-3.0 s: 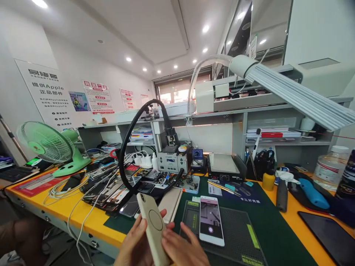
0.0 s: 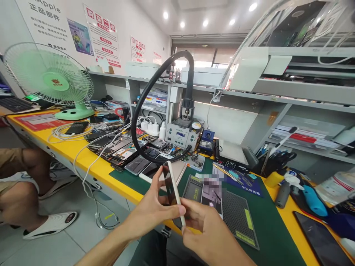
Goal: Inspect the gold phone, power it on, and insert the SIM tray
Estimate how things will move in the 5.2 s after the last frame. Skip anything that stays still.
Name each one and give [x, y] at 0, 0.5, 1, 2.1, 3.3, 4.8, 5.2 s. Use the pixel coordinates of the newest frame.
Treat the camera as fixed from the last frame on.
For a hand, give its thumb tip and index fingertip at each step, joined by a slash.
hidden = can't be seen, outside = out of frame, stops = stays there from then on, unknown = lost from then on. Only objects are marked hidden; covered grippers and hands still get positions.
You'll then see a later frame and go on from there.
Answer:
gold iPhone: [171, 194] [175, 190] [173, 192] [162, 185] [160, 190] [161, 182] [161, 183]
cream phone case with ring: [176, 192] [182, 187] [180, 188] [162, 180] [161, 185] [162, 178] [163, 180]
right hand: [182, 233]/[167, 200] [188, 227]/[176, 205] [190, 228]/[177, 210] [176, 221]/[163, 186] [175, 218]/[161, 188] [178, 209]/[165, 196] [177, 218]/[162, 197]

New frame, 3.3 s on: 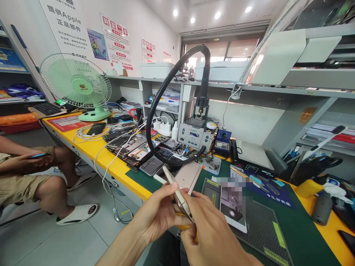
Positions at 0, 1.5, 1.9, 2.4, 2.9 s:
gold iPhone: [177, 195] [178, 187] [179, 189] stops
left hand: [178, 183]/[181, 188] [183, 180]/[180, 180] [189, 189]/[180, 177] [188, 191]/[180, 179] [172, 169]/[189, 186]
right hand: [195, 228]/[178, 194] [198, 219]/[184, 203] [197, 229]/[181, 204] [196, 229]/[179, 202] [190, 212]/[183, 211]

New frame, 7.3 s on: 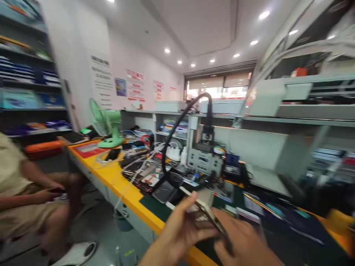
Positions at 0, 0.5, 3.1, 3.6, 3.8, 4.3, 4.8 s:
gold iPhone: [211, 220] [212, 225] [202, 211] [203, 213] [204, 213] [207, 208] [219, 215]
cream phone case with ring: [210, 214] [208, 216] [205, 208] [206, 211] [207, 211] [210, 207] [222, 214]
left hand: [197, 195]/[207, 207] [203, 201]/[205, 210] [215, 216]/[191, 188] [218, 220]/[190, 186] [218, 222]/[191, 186] [224, 218]/[192, 185] [234, 235]/[206, 188]
right hand: [225, 240]/[207, 218] [230, 257]/[211, 229] unknown

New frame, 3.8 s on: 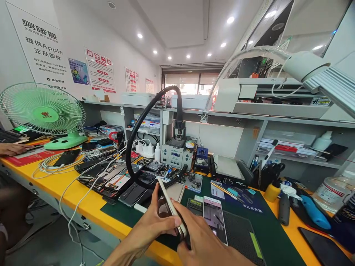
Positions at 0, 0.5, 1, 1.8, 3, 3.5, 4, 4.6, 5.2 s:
gold iPhone: [169, 208] [173, 203] [182, 208] [185, 205] [184, 199] [174, 202] [159, 209] [161, 210] [177, 206]
cream phone case with ring: [172, 206] [180, 203] [197, 207] [207, 204] [213, 198] [202, 196] [200, 196] [190, 219] [190, 219]
left hand: [179, 216]/[159, 183] [185, 211]/[160, 181] [192, 225]/[174, 183] [193, 222]/[174, 181] [192, 205]/[180, 184] [177, 208]/[170, 186] [144, 212]/[169, 192] [150, 200]/[171, 195] [169, 194]/[186, 189]
right hand: [187, 246]/[170, 200] [190, 243]/[175, 199] [192, 249]/[181, 190] [194, 240]/[185, 184] [186, 219]/[181, 185] [184, 220]/[179, 193] [195, 192]/[192, 186] [193, 230]/[188, 209] [231, 209]/[231, 228]

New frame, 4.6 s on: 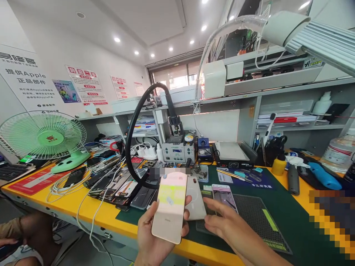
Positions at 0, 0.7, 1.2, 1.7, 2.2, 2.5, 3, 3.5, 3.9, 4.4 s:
gold iPhone: [170, 207] [186, 200] [204, 173] [215, 155] [213, 156] [211, 158] [199, 163] [201, 165] [209, 167] [221, 168]
SIM eject pin on white cord: hidden hidden hidden hidden hidden hidden [303, 14] [316, 96] [326, 99] [328, 107]
left hand: [158, 199]/[177, 191] [175, 190]/[192, 182] [203, 166]/[199, 160] [214, 150]/[208, 142] [209, 150]/[205, 142] [204, 152]/[203, 143] [190, 155]/[210, 150] [197, 163]/[215, 156] [203, 163]/[222, 157] [208, 162]/[222, 154]
right hand: [205, 219]/[198, 200] [237, 192]/[241, 210] [286, 132]/[280, 132] [271, 53]/[260, 63] [250, 68]/[255, 65] [230, 47]/[232, 56] [292, 43]/[312, 58] [306, 167]/[330, 168] [325, 160]/[295, 161] outside/[325, 157]

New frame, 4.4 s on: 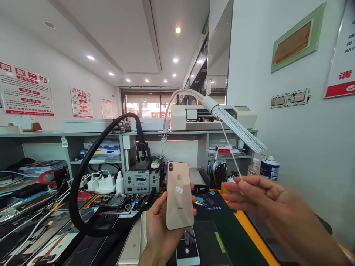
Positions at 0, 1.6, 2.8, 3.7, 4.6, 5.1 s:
gold iPhone: [179, 195] [177, 175] hidden [157, 189] [151, 204] [150, 205]
SIM eject pin on white cord: [231, 150] [208, 142] [203, 143] [201, 150] stops
left hand: [169, 190]/[181, 181] [187, 176]/[165, 170] unknown
right hand: [240, 182]/[232, 181] [192, 172]/[188, 173] [190, 173]/[187, 174] [176, 197]/[175, 200] [162, 208]/[162, 210] [156, 208]/[162, 211]

